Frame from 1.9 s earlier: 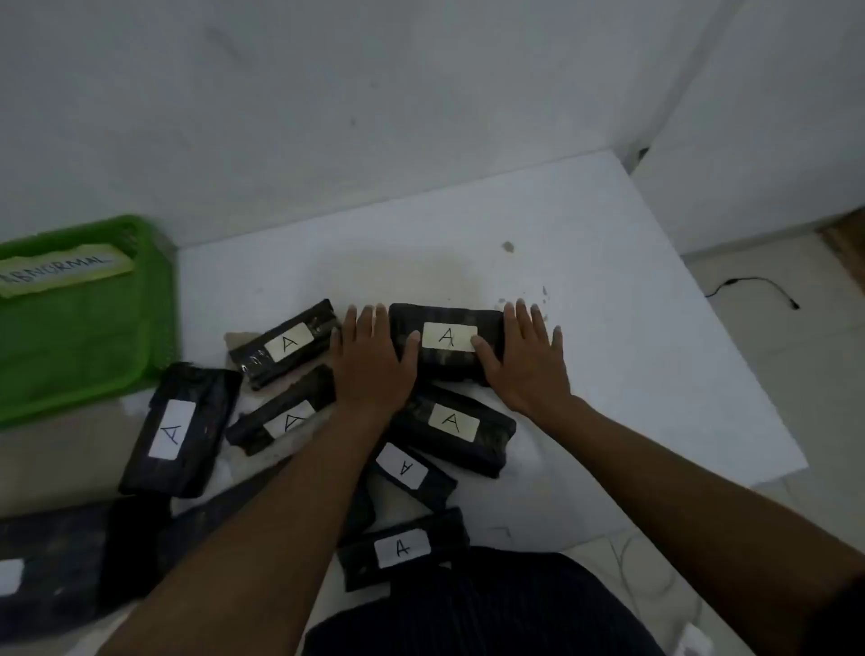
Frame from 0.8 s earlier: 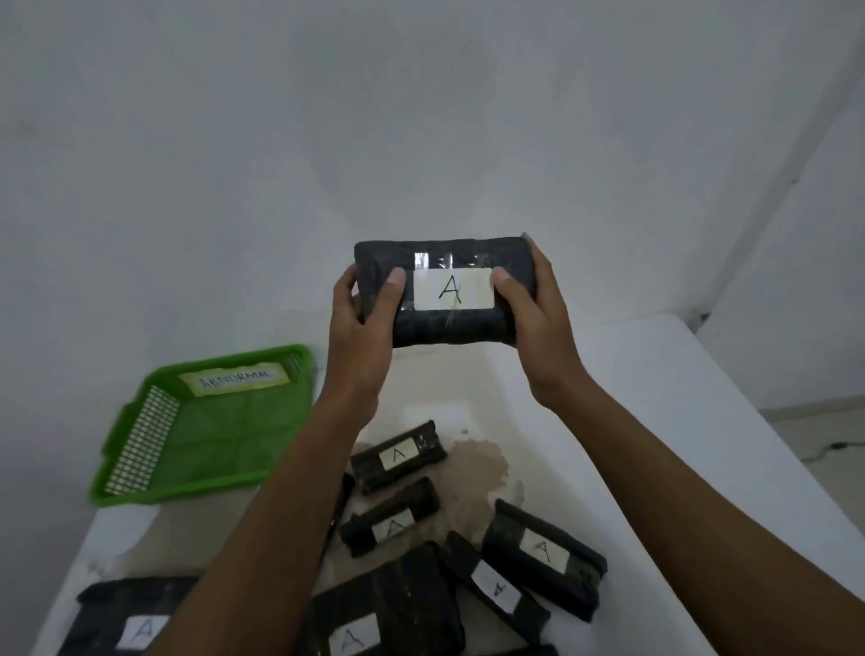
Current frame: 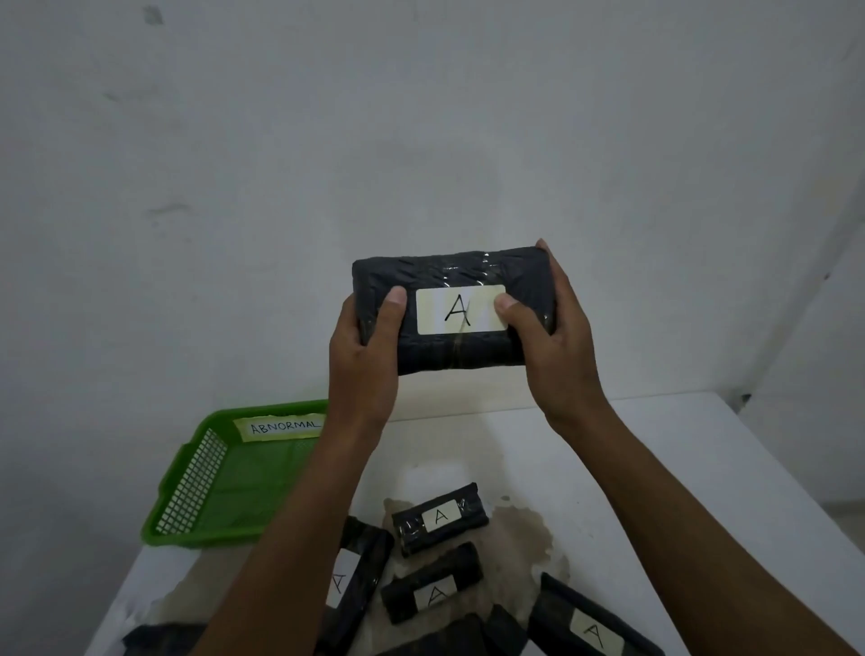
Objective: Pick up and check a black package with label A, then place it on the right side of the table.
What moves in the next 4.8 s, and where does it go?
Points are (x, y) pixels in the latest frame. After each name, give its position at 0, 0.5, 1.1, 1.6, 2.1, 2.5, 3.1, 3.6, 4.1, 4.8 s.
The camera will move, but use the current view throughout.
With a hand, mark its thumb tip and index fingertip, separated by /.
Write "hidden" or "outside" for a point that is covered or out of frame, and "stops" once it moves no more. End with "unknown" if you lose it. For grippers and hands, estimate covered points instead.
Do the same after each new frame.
medium black package labeled A: (456, 310) (467, 307) (461, 302) (471, 301) (468, 310) (464, 311) (461, 294) (462, 301) (474, 305) (472, 300)
left hand: (394, 291)/(402, 283) (410, 287)/(403, 274) (388, 274)/(400, 273) (396, 266)/(408, 269) (395, 283)/(388, 264) (415, 286)/(394, 262) (408, 269)/(374, 228) (429, 288)/(366, 219) (415, 272)/(411, 269) (413, 274)/(405, 268)
right hand: (503, 297)/(534, 238) (526, 289)/(538, 245) (523, 254)/(510, 262) (535, 263)/(522, 266) (531, 266)/(501, 265) (516, 281)/(518, 260) (512, 272)/(521, 241) (520, 259)/(500, 255) (538, 259)/(532, 255) (526, 267)/(534, 255)

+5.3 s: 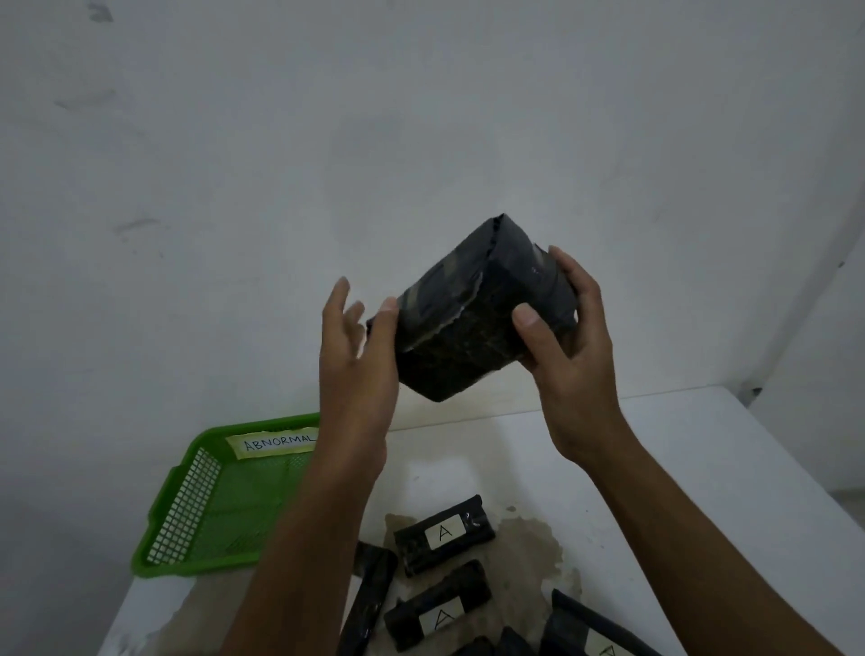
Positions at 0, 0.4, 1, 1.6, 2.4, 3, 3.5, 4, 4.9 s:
medium black package labeled A: (473, 307) (481, 309) (487, 310) (470, 360) (478, 384) (475, 378) (463, 393) (451, 371) (655, 419)
left hand: (387, 288)/(356, 264) (449, 257)/(448, 246) (452, 284)/(451, 257) (416, 328)/(445, 300) (443, 277)/(468, 309) (434, 303)/(446, 310) (418, 328)/(430, 327) (363, 311)/(374, 310) (616, 412)/(613, 416)
right hand: (510, 307)/(542, 251) (525, 289)/(511, 245) (517, 298)/(530, 258) (488, 314)/(460, 322) (501, 281)/(491, 301) (495, 315)/(482, 301) (475, 312)/(465, 315) (483, 385)/(519, 353) (704, 406)/(709, 396)

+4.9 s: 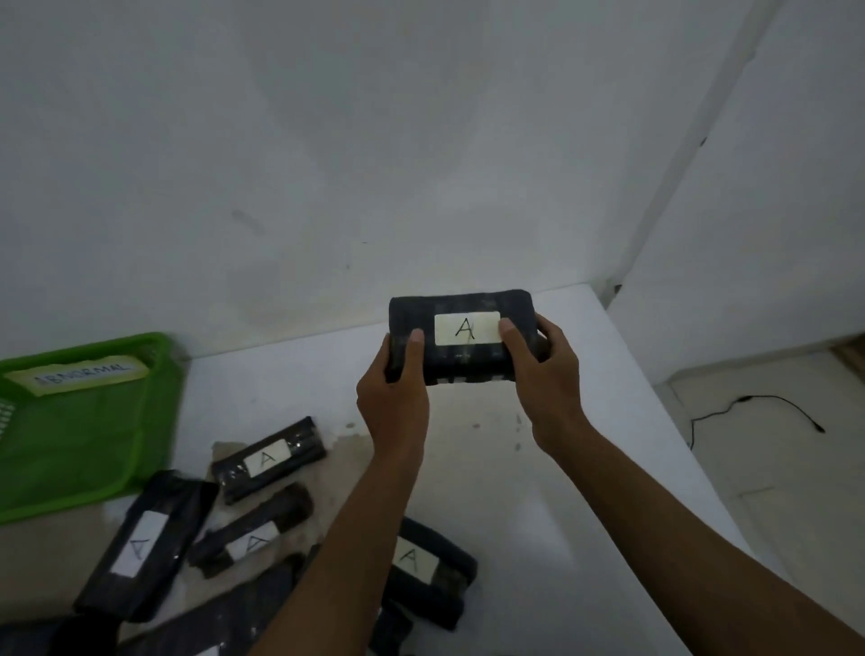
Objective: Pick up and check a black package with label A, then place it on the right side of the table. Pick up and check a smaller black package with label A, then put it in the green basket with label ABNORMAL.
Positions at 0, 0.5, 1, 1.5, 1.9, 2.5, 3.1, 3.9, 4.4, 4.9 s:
medium black package labeled A: (464, 335) (482, 339) (472, 309) (476, 315) stops
small black package labeled A: (268, 460) (268, 460) (268, 460) (268, 460) (268, 460) (268, 460) (277, 419) (34, 267) outside outside
left hand: (412, 331)/(418, 334) (450, 334)/(457, 349) (448, 308)/(449, 322) (443, 316)/(412, 308) (329, 407)/(302, 396) (245, 462)/(209, 462) (253, 427)/(218, 410) outside outside outside
right hand: (510, 320)/(525, 306) (511, 321)/(520, 315) (496, 297)/(503, 290) (479, 321)/(501, 291) (379, 388)/(399, 347) (295, 437)/(324, 398) (300, 417)/(312, 400) (87, 252)/(141, 205) (12, 244)/(69, 192) (51, 210)/(90, 173)

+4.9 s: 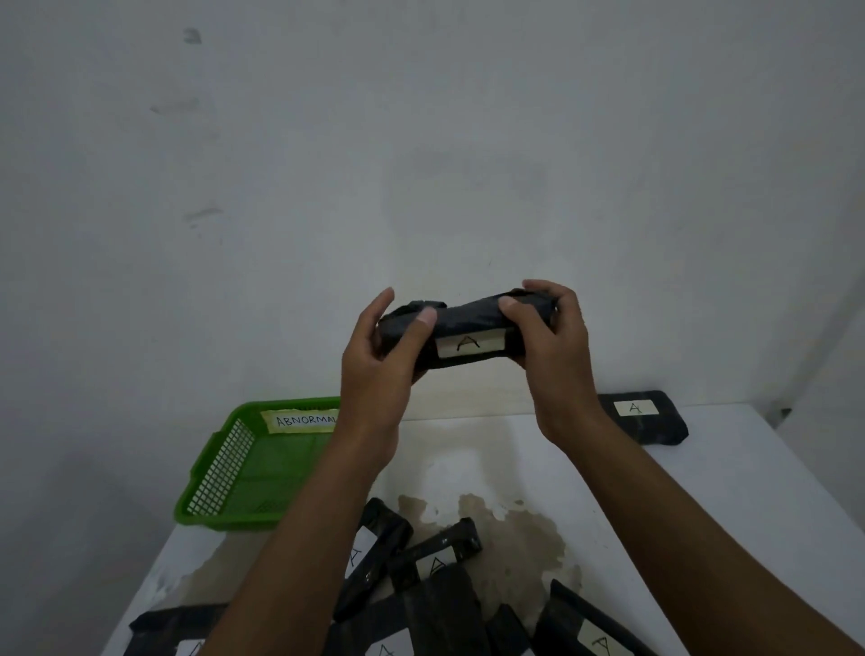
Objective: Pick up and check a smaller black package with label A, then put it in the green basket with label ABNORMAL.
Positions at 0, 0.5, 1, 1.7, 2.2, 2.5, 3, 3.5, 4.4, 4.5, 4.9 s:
small black package labeled A: (466, 331) (458, 322) (464, 319) (450, 335) (455, 343) (447, 350) (440, 361) (418, 364) (416, 366) (416, 366) (414, 375)
left hand: (424, 314)/(398, 288) (409, 304)/(406, 298) (405, 292)/(421, 298) (410, 317)/(382, 294) (426, 337)/(395, 293) (412, 321)/(401, 313) (409, 336)/(404, 343) (375, 338)/(352, 317) (401, 348)/(406, 325) (400, 339)/(409, 320) (396, 364)/(384, 332)
right hand: (507, 299)/(518, 282) (489, 303)/(493, 290) (492, 309)/(502, 291) (484, 320)/(500, 290) (486, 347)/(491, 322) (476, 319)/(476, 308) (468, 337)/(472, 334) (437, 366)/(469, 323) (433, 354)/(430, 332) (436, 357)/(433, 333) (455, 339)/(444, 332)

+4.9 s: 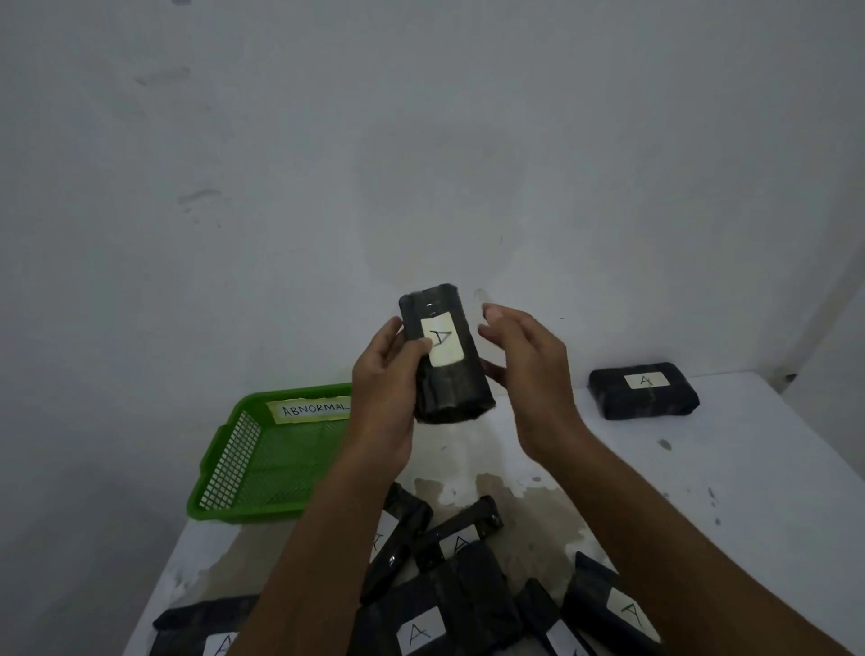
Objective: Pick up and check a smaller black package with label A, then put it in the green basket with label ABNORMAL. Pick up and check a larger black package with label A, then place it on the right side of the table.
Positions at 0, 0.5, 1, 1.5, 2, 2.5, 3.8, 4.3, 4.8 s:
small black package labeled A: (445, 353) (457, 371) (432, 403) (371, 440) (346, 475) (285, 451) (269, 472) (314, 522) (314, 522)
left hand: (426, 342)/(409, 310) (412, 303)/(453, 326) (403, 345)/(416, 354) (328, 379)/(370, 391) (313, 443)/(321, 452) (264, 482)/(279, 518) (287, 490)/(260, 499) (373, 579)/(364, 573) outside
right hand: (489, 313)/(477, 307) (469, 308)/(453, 318) (431, 342)/(425, 353) (379, 408)/(378, 397) (355, 463)/(352, 442) (322, 455)/(325, 441) (332, 477)/(328, 462) (409, 558)/(405, 538) (492, 621)/(498, 586)

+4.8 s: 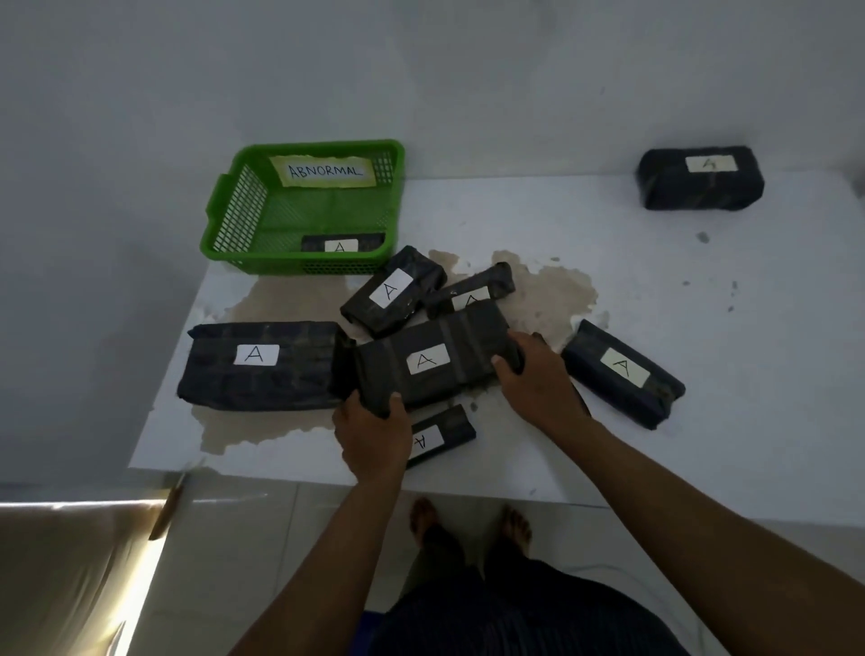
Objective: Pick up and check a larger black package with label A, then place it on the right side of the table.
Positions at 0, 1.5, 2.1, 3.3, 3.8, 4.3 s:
large black package labeled A: (435, 358) (472, 164) (484, 50) (478, 23) (515, 9) (482, 74)
left hand: (396, 388)/(361, 388) (406, 145)/(357, 144) outside outside outside outside/(385, 5)
right hand: (494, 355)/(503, 333) (560, 140)/(585, 118) outside outside outside outside

